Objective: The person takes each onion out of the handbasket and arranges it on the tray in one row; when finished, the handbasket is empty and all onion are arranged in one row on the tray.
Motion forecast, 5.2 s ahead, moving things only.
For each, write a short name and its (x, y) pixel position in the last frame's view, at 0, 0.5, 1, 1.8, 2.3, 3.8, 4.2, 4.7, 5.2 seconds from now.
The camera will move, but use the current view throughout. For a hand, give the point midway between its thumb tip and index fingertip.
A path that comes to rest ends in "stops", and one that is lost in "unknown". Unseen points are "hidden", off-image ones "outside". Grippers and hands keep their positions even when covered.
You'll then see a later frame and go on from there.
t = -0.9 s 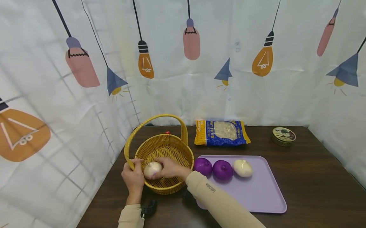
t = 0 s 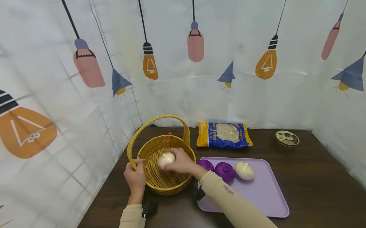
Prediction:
white onion: (167, 161) (179, 154) (195, 150) (219, 150) (232, 154) (268, 165) (268, 169) (267, 171) (267, 172)
right hand: (159, 161) (171, 153) (189, 148) (214, 149) (229, 153) (266, 164) (265, 169) (264, 171) (264, 172)

